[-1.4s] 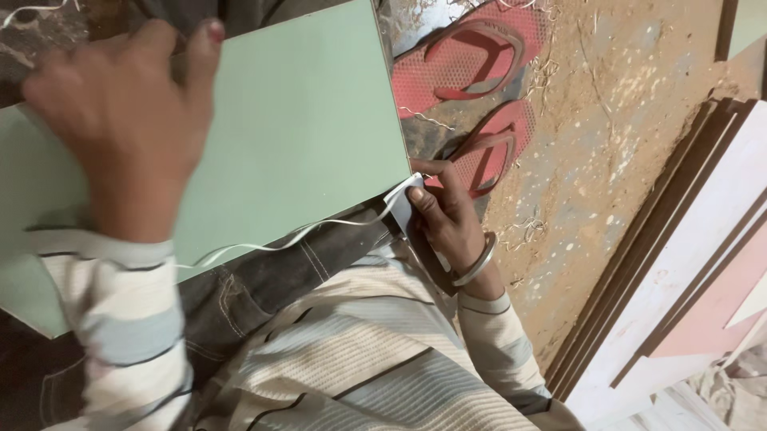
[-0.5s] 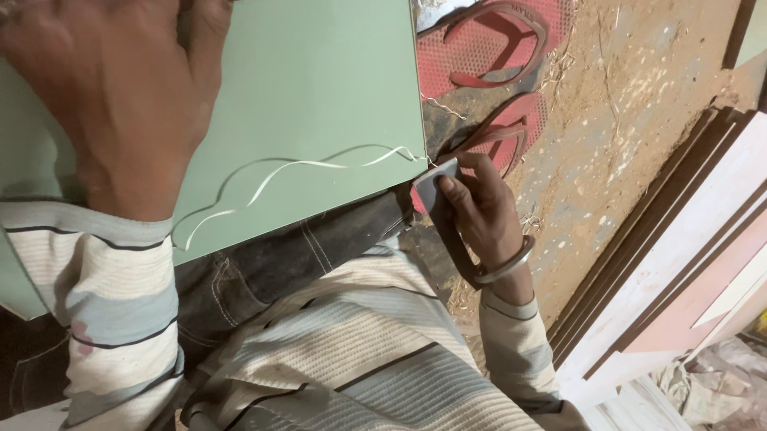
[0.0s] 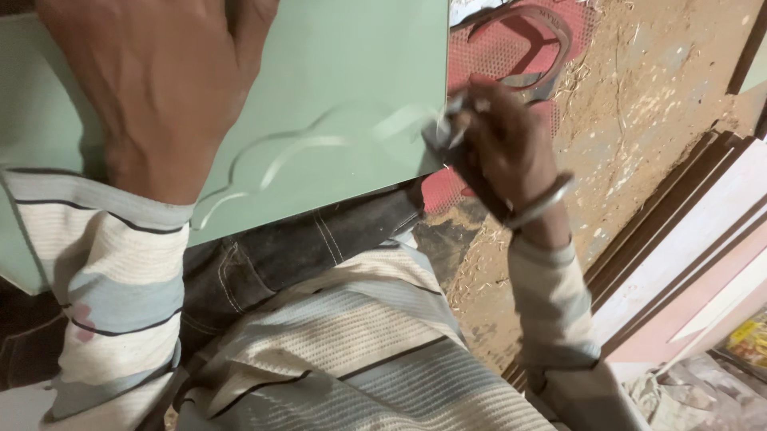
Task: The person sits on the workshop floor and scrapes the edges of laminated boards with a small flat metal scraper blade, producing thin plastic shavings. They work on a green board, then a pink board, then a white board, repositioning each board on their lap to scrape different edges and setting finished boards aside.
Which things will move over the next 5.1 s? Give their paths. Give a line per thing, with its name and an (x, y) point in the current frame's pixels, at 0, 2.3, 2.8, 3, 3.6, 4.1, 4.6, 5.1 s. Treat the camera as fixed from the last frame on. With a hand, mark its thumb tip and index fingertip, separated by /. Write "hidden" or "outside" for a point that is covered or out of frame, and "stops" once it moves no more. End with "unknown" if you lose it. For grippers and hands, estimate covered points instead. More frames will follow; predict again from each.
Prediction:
green laminated board: (228, 108) (314, 78) (356, 71) (357, 48) outside outside outside outside
flat metal scraper blade: (467, 174) (417, 209) (458, 163) (482, 113) outside outside outside outside
thin curly white plastic shaving: (318, 141) (357, 149) (390, 129) (413, 89) outside outside outside (324, 76)
left hand: (239, 15)/(199, 22) (162, 14)/(157, 57) (276, 24)/(253, 60) (287, 11)/(241, 23) outside/(239, 30) outside/(235, 32) outside/(226, 34) outside
right hand: (463, 108)/(458, 93) (418, 157)/(415, 171) (454, 112)/(446, 106) (469, 45)/(467, 61) outside outside outside outside

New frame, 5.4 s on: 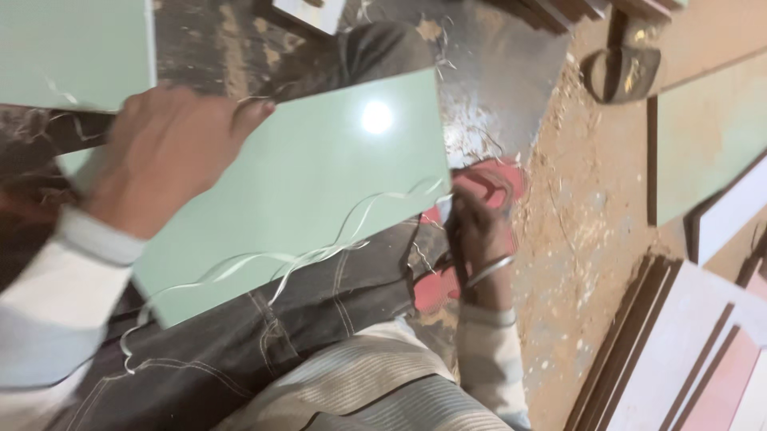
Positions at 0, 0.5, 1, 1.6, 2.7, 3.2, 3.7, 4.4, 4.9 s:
green laminated board: (264, 192) (263, 249) (270, 233) (274, 228) (269, 235) (273, 239) (278, 240) (284, 239) (261, 247)
flat metal scraper blade: (455, 239) (426, 316) (421, 313) (436, 308) (432, 314) (449, 309) (450, 290) (430, 297) (433, 215)
thin curly white plastic shaving: (306, 254) (293, 302) (303, 298) (304, 298) (317, 281) (333, 277) (357, 229) (358, 226) (341, 199)
left hand: (260, 113)/(218, 140) (276, 181)/(238, 186) (277, 174)/(235, 190) (273, 178)/(240, 192) (272, 180)/(237, 196) (298, 183)/(272, 192) (318, 177)/(293, 186) (308, 175)/(301, 167) (324, 159)/(297, 183)
right hand: (461, 197)/(454, 184) (429, 276)/(426, 257) (430, 275)/(429, 255) (433, 266)/(428, 249) (429, 276)/(429, 252) (442, 273)/(439, 260) (441, 252)/(437, 241) (432, 255)/(433, 245) (424, 173)/(421, 164)

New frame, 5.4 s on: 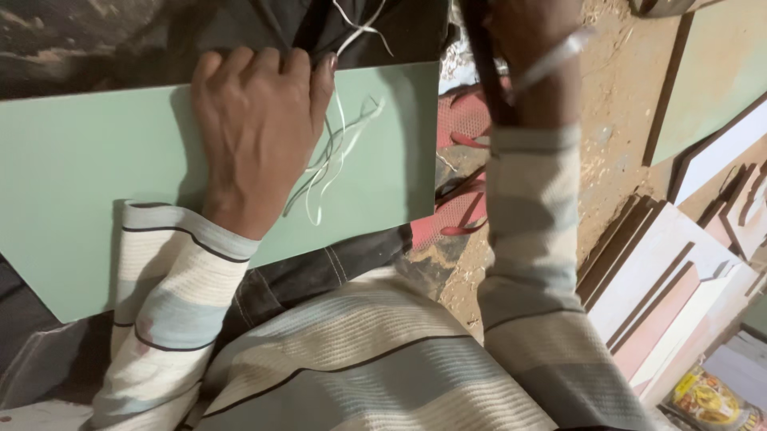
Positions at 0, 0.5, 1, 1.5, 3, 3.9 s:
green laminated board: (222, 180) (227, 179) (218, 177) (215, 174) (180, 166) (239, 157)
flat metal scraper blade: (446, 162) (449, 182) (444, 190) (444, 191) (349, 148) (443, 166)
thin curly white plastic shaving: (337, 110) (344, 113) (351, 89) (27, 59) outside outside
left hand: (327, 64)/(291, 98) (355, 99)/(316, 58) (343, 116)/(340, 75) outside (285, 137)/(208, 128) (209, 70)/(199, 64)

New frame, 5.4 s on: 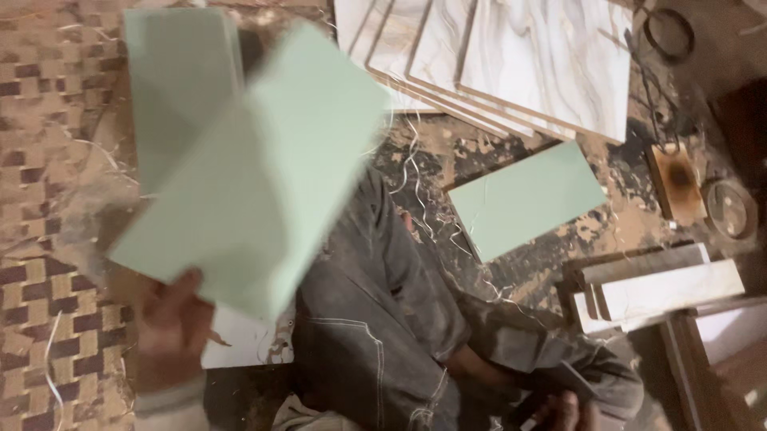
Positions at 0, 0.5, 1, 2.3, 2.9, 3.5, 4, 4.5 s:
green laminated board: (258, 174) (151, 115) (176, 108) (255, 179) (255, 179) (255, 179) (255, 179) hidden
green laminated board: (529, 200) (529, 200) (529, 200) (529, 200) (511, 220) (545, 213) (570, 235) (645, 295)
flat metal scraper blade: (563, 389) (534, 382) (516, 385) (476, 310) (468, 304) (465, 309) (460, 316) (484, 359)
left hand: (200, 271)/(190, 247) (147, 204)/(128, 173) (160, 178)/(154, 158) (466, 222)/(482, 204) (486, 189)/(474, 170) (488, 180)/(463, 184) (501, 228)/(491, 216) (511, 255)/(506, 246)
right hand: (534, 400)/(550, 415) (548, 385)/(540, 381) (532, 380)/(525, 374) (523, 282)/(492, 276) (500, 269)/(477, 279) (493, 273)/(479, 289) (492, 281)/(474, 302) (536, 349)/(506, 335)

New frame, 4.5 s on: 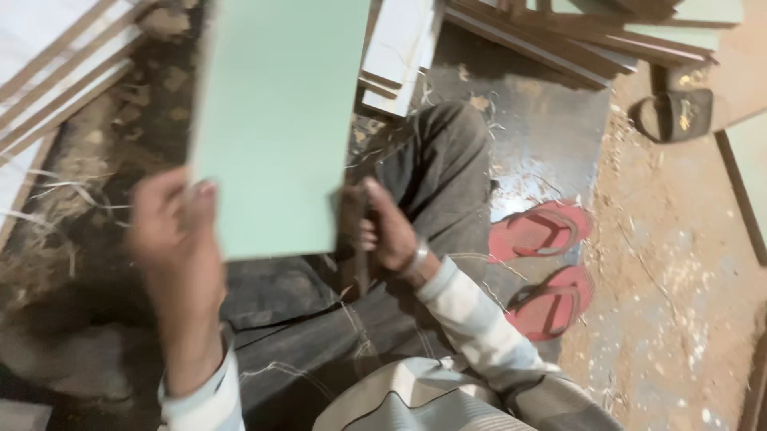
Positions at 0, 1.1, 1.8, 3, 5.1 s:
green laminated board: (278, 108) (464, 212) (445, 219) (453, 216) (447, 192)
flat metal scraper blade: (360, 239) (508, 324) (524, 375) (505, 371) hidden
left hand: (222, 187)/(215, 181) (410, 323)/(395, 319) (484, 263)/(481, 216) (476, 265)/(474, 224) (405, 236)/(382, 202)
right hand: (378, 179)/(350, 202) (505, 293)/(500, 307) (522, 339)/(515, 342) (505, 346)/(510, 317) unknown

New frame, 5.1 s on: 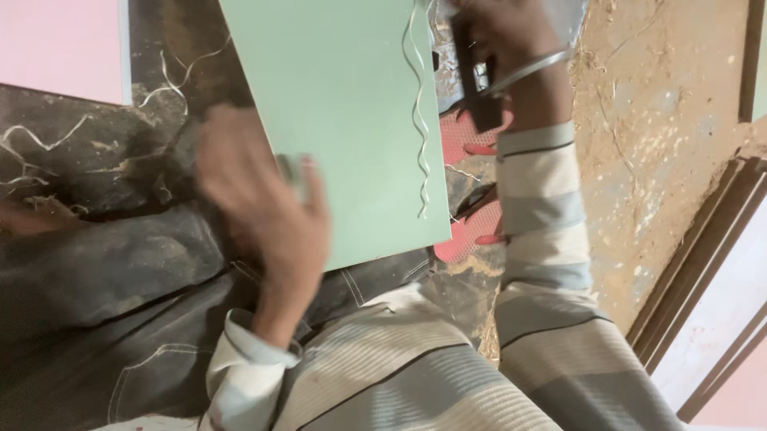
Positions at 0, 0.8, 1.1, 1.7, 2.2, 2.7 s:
green laminated board: (342, 108) (331, 143) (287, 203) stops
flat metal scraper blade: hidden (461, 166) (466, 227) (444, 229) (461, 250) (436, 233)
thin wavy white plastic shaving: hidden (382, 33) (332, 128) (318, 128) (317, 127) (331, 116)
left hand: (317, 153)/(269, 110) (293, 54)/(273, 62) (211, 149)/(193, 162) (193, 160)/(187, 189) (199, 154)/(191, 187) (188, 165)/(186, 192)

